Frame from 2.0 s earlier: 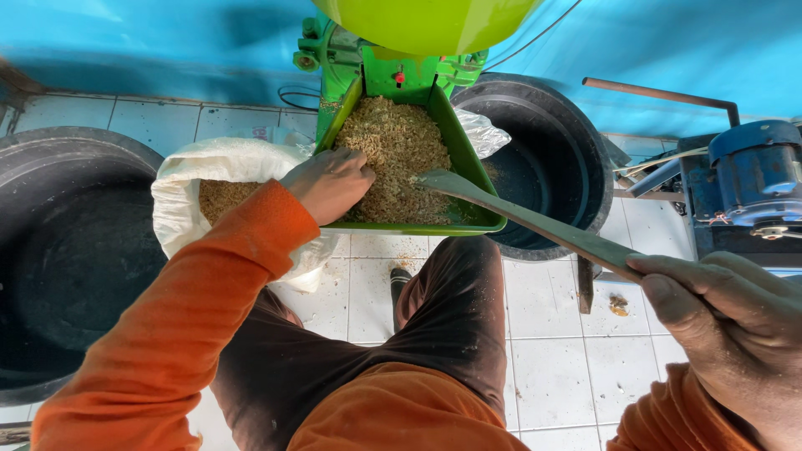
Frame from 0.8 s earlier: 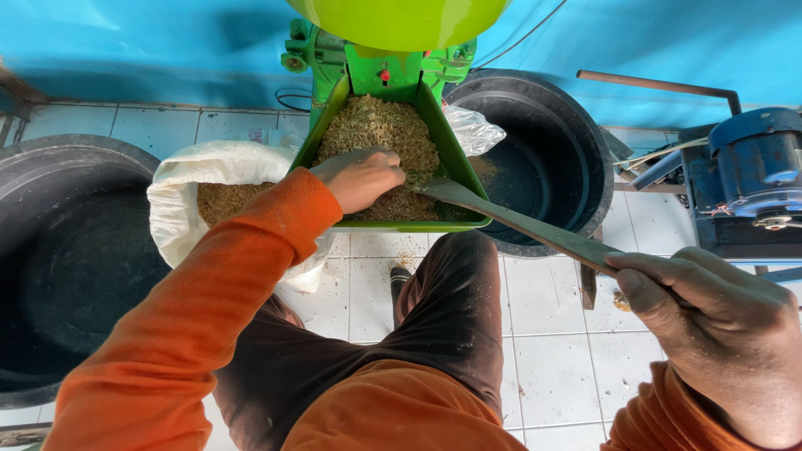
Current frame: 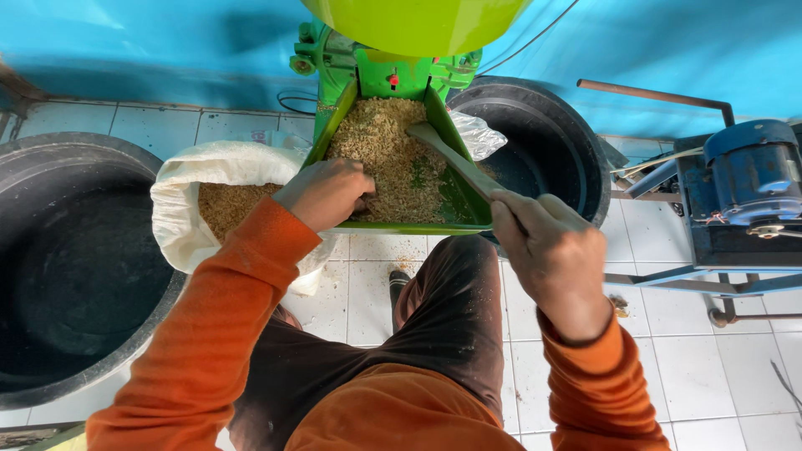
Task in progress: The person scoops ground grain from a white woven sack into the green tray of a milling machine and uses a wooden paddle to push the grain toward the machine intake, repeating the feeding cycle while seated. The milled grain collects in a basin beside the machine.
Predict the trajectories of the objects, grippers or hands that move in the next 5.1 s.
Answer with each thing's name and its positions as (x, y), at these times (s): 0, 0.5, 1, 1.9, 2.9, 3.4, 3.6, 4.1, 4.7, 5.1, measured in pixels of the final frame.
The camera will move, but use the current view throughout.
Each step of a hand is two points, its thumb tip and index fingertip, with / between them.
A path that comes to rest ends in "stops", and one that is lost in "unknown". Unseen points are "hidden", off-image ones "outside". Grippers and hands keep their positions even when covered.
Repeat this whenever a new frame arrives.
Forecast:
wooden paddle: (461, 164) (458, 170) (445, 160) (476, 191) (502, 227) (447, 172) (463, 185) (435, 152) (502, 207) (505, 217)
small piece of straw: hidden hidden hidden hidden (358, 157) (134, 271) hidden hidden hidden hidden
left hand: (361, 205)/(367, 195) (357, 194)/(355, 192) (358, 185)/(366, 183) (392, 118)/(396, 108) (348, 153)/(357, 143) (117, 288)/(100, 269) (92, 368)/(78, 351) (179, 390)/(169, 372) (301, 179)/(319, 162) (366, 134)/(369, 139)
right hand: (497, 202)/(500, 189) (489, 204)/(492, 193) (474, 203)/(480, 190) (510, 257)/(518, 239) (546, 286)/(553, 268) (484, 224)/(491, 211) (491, 216)/(497, 204) (468, 203)/(472, 190) (581, 262)/(586, 250) (578, 275)/(582, 263)

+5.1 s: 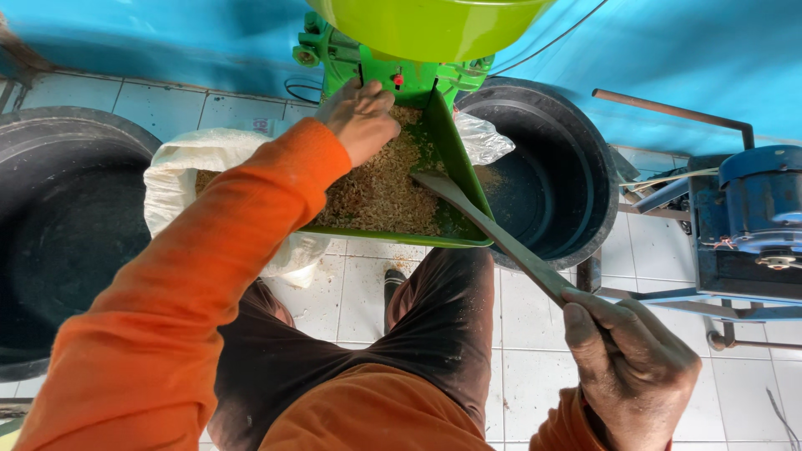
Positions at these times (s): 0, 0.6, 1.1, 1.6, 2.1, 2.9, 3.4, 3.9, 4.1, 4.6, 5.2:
wooden paddle: (501, 237) (501, 236) (478, 220) (480, 207) (485, 209) (437, 174) (430, 170) (446, 207) (453, 191) (450, 189) (460, 189)
left hand: (367, 133)/(369, 139) (380, 135)/(382, 134) (331, 142)/(360, 131) (363, 132)/(365, 137) (378, 126)/(382, 128) (351, 161)/(350, 163) (351, 169)/(346, 170) (345, 164)/(340, 162) (344, 162)/(339, 160) (340, 163)/(336, 158) (373, 134)/(380, 143)
right hand: (572, 306)/(578, 293) (571, 312)/(576, 295) (522, 280)/(531, 261) (528, 268)/(535, 254) (536, 274)/(542, 265) (454, 221)/(464, 212) (457, 214)/(465, 214) (490, 258)/(497, 250) (495, 236)/(503, 231) (486, 236)/(495, 232) (496, 242)/(504, 238)

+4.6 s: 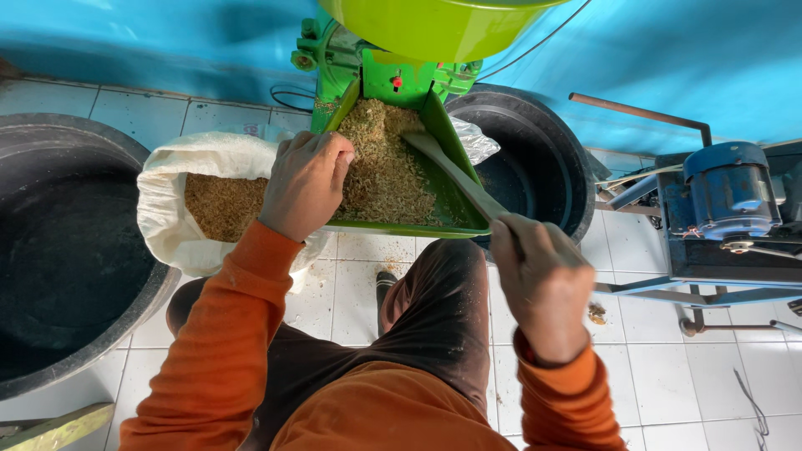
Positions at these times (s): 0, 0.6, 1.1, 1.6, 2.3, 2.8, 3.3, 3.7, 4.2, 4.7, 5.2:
wooden paddle: (459, 177) (466, 179) (473, 183) (484, 193) (484, 192) (487, 196) (487, 199) (490, 205) (459, 172) (462, 168) (445, 164)
left hand: (349, 157)/(345, 153) (373, 133)/(379, 142) (369, 124)/(381, 127) (219, 217)/(219, 206) (365, 163)/(371, 155) (388, 148)/(389, 153) (389, 146)/(395, 148) (406, 142)/(404, 142) (341, 138)/(336, 137) (113, 343)/(98, 346) (111, 403)/(98, 406)
right hand: (494, 219)/(502, 215) (501, 226)/(508, 222) (512, 232)/(522, 232) (537, 243)/(548, 243) (529, 243)/(543, 244) (530, 253)/(548, 251) (531, 255)/(548, 255) (536, 260)/(552, 262) (490, 225)/(499, 218) (499, 209)/(506, 205) (481, 211)/(485, 199)

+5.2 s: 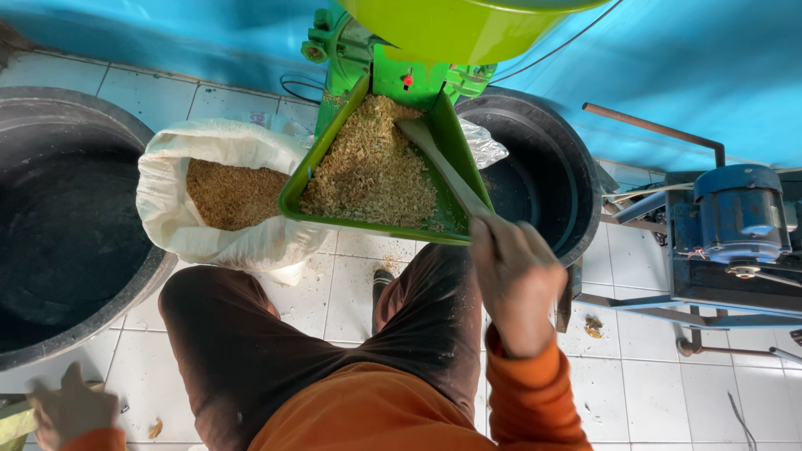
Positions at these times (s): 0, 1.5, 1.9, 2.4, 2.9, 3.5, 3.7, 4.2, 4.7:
wooden paddle: (446, 169) (478, 183) (443, 179) (423, 164) (425, 158) (444, 176) (428, 160) (445, 203) (420, 170)
left hand: (97, 384)/(84, 386) (354, 169)/(348, 152) (353, 171)/(347, 154) (357, 171)/(353, 152) (360, 172)/(354, 152) (360, 172)/(352, 157) (360, 172)/(347, 167) (360, 178)/(344, 178) (358, 175)/(348, 168)
right hand: (480, 221)/(485, 209) (531, 246)/(533, 232) (474, 227)/(478, 216) (453, 212)/(459, 201) (450, 208)/(456, 198) (471, 226)/(479, 214) (448, 210)/(455, 197) (503, 244)/(501, 230) (445, 219)/(451, 212)

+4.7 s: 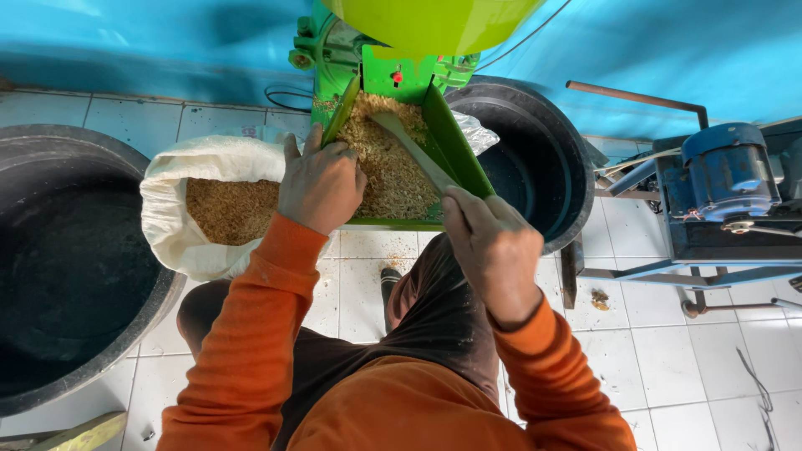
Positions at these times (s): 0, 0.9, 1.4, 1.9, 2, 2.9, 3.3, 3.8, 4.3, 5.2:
wooden paddle: (421, 158) (477, 177) (474, 165) (435, 153) (444, 152) (467, 196) (500, 207) (501, 223) (459, 186) (438, 162)
left hand: (357, 173)/(347, 167) (357, 175)/(349, 161) (351, 171)/(350, 158) (353, 173)/(348, 160) (354, 173)/(350, 158) (319, 181)/(315, 192) (345, 128)/(343, 137) (310, 175)/(310, 176) (326, 171)/(323, 179) (332, 165)/(329, 166)
right hand: (451, 202)/(456, 194) (539, 236)/(543, 224) (504, 196)/(509, 184) (462, 201)/(469, 187) (476, 192)/(479, 181) (542, 244)/(544, 227) (576, 251)/(578, 242) (593, 273)/(590, 258) (500, 222)/(506, 208) (463, 202)/(468, 197)

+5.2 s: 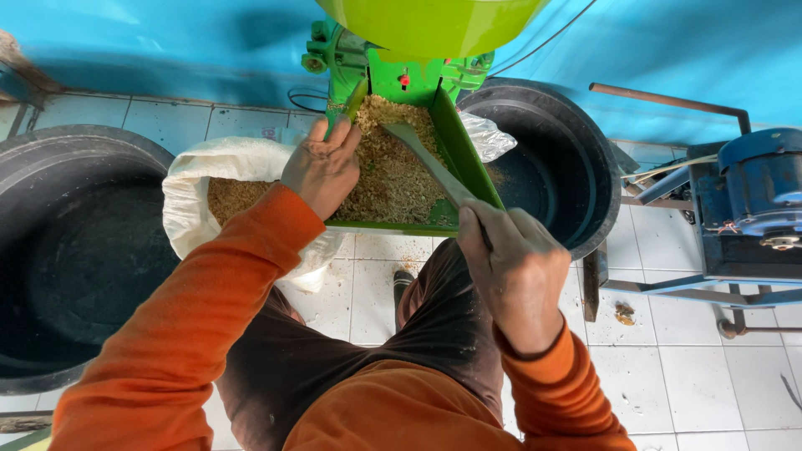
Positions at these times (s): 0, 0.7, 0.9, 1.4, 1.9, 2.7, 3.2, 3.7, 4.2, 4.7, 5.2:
wooden paddle: (435, 167) (456, 163) (456, 158) (443, 160) (409, 173) (435, 144) (417, 164) (517, 206) (518, 219) (474, 183) (407, 162)
left hand: (337, 167)/(334, 168) (361, 134)/(357, 140) (358, 123)/(375, 119) (350, 164)/(353, 154) (344, 164)/(351, 149) (345, 167)/(350, 154) (344, 163)/(350, 150) (344, 147)/(350, 155) (368, 164)/(369, 162) (358, 147)/(342, 150) (365, 173)/(348, 176)
right hand: (460, 208)/(464, 202) (497, 211)/(500, 203) (490, 209)/(496, 199) (482, 216)/(485, 206) (433, 215)/(438, 205) (456, 188)/(462, 181) (446, 203)/(452, 192) (613, 258)/(606, 253) (604, 278)/(597, 269) (528, 241)/(533, 229) (445, 208)/(451, 198)

